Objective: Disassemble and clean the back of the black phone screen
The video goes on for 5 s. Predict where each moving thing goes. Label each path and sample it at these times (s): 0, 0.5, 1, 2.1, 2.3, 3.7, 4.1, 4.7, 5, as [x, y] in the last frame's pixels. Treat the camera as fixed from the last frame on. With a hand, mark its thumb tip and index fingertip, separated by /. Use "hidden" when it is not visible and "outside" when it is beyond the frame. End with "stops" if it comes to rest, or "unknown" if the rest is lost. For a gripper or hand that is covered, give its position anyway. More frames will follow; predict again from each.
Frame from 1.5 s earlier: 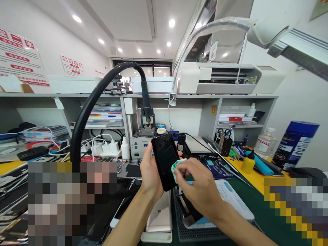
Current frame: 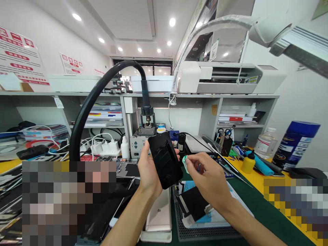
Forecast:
green and white sticker wad: [186, 163] [175, 170] [181, 167] [164, 180] [176, 169] [179, 169] [174, 166] [173, 182] [187, 169]
left hand: [151, 140]/[173, 143] [154, 142]/[175, 144] [150, 141]/[172, 143] [154, 143]/[175, 145] [152, 142]/[174, 144] [154, 142]/[176, 144] [157, 144]/[176, 145] [153, 143]/[173, 144] [151, 141]/[173, 143]
right hand: [189, 161]/[185, 163] [180, 171]/[174, 171] [184, 165]/[180, 166] [171, 179]/[165, 179] [180, 170]/[174, 170] [183, 167]/[181, 172] [180, 169]/[171, 164] [183, 184]/[172, 191] [193, 166]/[187, 175]

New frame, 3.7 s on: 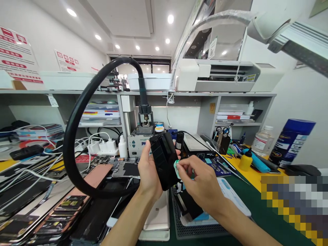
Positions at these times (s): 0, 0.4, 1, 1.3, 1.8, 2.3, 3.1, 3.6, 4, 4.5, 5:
black phone screen: [165, 161] [166, 163] [163, 159] [163, 159] [161, 158] [159, 157] [167, 161] [176, 168] [179, 171] [179, 171] [176, 172]
green and white sticker wad: [177, 167] [171, 165] [170, 181] [185, 167] [170, 174] [167, 178] [179, 164] [187, 155] [192, 150] [189, 150] [177, 152]
left hand: [152, 141]/[174, 142] [154, 143]/[174, 144] [151, 141]/[170, 143] [149, 140]/[170, 141] [146, 140]/[166, 139] [143, 140]/[164, 138] [155, 139]/[175, 142] [167, 144]/[182, 145] [170, 146]/[191, 158] [172, 149]/[184, 149] [168, 150]/[176, 147]
right hand: [181, 166]/[179, 171] [178, 168]/[168, 163] [181, 182]/[170, 190] [191, 165]/[185, 173] [176, 176]/[168, 175] [174, 181]/[166, 182] [185, 167]/[177, 166] [193, 158]/[185, 155] [198, 154]/[190, 150] [196, 157]/[186, 148] [185, 158]/[176, 149]

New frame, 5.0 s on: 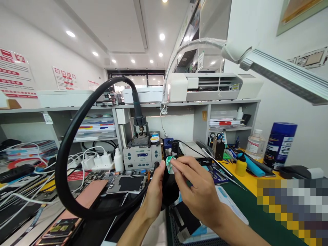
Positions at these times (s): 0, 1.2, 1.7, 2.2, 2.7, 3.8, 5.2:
black phone screen: [170, 184] [154, 169] [153, 169] [155, 170] [156, 170] [165, 176] [168, 177]
green and white sticker wad: [170, 163] [156, 194] [165, 188] [177, 167] [174, 173] [172, 167] [160, 175]
left hand: [162, 162]/[170, 158] [140, 152]/[160, 152] [138, 151]/[161, 152] [143, 151]/[162, 151] [143, 151]/[163, 153] [153, 154]/[169, 154] [154, 156]/[176, 157]
right hand: [178, 169]/[167, 161] [163, 199]/[156, 201] [173, 191]/[165, 192] [183, 171]/[175, 168] [182, 178]/[172, 173] [180, 172]/[170, 166] [168, 180]/[159, 176]

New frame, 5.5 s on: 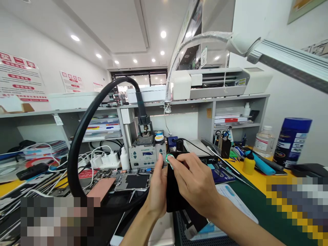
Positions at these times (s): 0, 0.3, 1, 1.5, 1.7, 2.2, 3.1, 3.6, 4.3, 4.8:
black phone screen: [176, 181] [177, 180] [174, 178] [176, 179] [176, 178] [177, 180] [173, 175] [177, 180] [156, 164] [158, 165]
green and white sticker wad: [169, 159] [176, 153] [184, 152] [182, 157] [161, 175] [181, 154] [161, 185] [181, 155] [191, 165] [185, 178]
left hand: [163, 155]/[181, 153] [164, 155]/[180, 151] [164, 154]/[183, 158] [165, 154]/[183, 156] [163, 154]/[181, 155] [165, 155]/[182, 154] [161, 153]/[181, 155] [167, 154]/[183, 155] [141, 147]/[162, 147] [143, 147]/[163, 149]
right hand: [176, 165]/[169, 157] [182, 159]/[175, 150] [192, 157]/[184, 148] [189, 165]/[181, 156] [172, 182]/[163, 173] [189, 160]/[181, 151] [172, 194]/[161, 185] [190, 160]/[181, 152] [196, 163]/[193, 165] [174, 184]/[175, 160]

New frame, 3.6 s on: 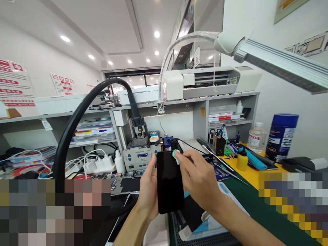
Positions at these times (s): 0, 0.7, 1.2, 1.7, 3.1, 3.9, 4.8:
black phone screen: [170, 182] [148, 166] [152, 166] [166, 162] [195, 140] [202, 135] [179, 165]
green and white sticker wad: [176, 155] [187, 165] [182, 179] stops
thin metal screen backplate: [192, 216] [192, 216] [192, 216] [192, 216] [206, 205] [169, 188] [125, 191]
left hand: [159, 156]/[176, 155] [133, 150]/[154, 149] [135, 150]/[157, 151] [152, 152]/[158, 147] [184, 225]/[179, 183] [148, 195]/[168, 207] [106, 202]/[125, 201]
right hand: [183, 161]/[174, 153] [190, 163]/[187, 165] [167, 186]/[168, 161] [169, 183]/[169, 159] [216, 138]/[198, 147] [220, 135]/[203, 138] [191, 154]/[182, 168]

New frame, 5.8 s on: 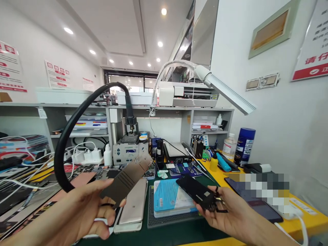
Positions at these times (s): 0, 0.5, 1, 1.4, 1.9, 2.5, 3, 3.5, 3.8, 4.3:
black phone screen: [196, 191] [193, 195] [188, 194] [188, 194] [188, 194] [188, 194] [188, 194] [188, 194] [188, 194] hidden
thin metal screen backplate: [110, 178] [137, 176] [146, 178] [164, 173] [159, 155] [164, 158] [165, 159] [165, 160] [166, 159] [165, 163]
right hand: [205, 187]/[201, 194] [207, 189]/[198, 199] [217, 183]/[218, 186] [176, 168]/[177, 166] [169, 161]/[166, 161] [173, 165]/[170, 168] [172, 168]/[172, 172] [170, 171]/[172, 175] [171, 171]/[173, 175] [172, 167]/[175, 172]

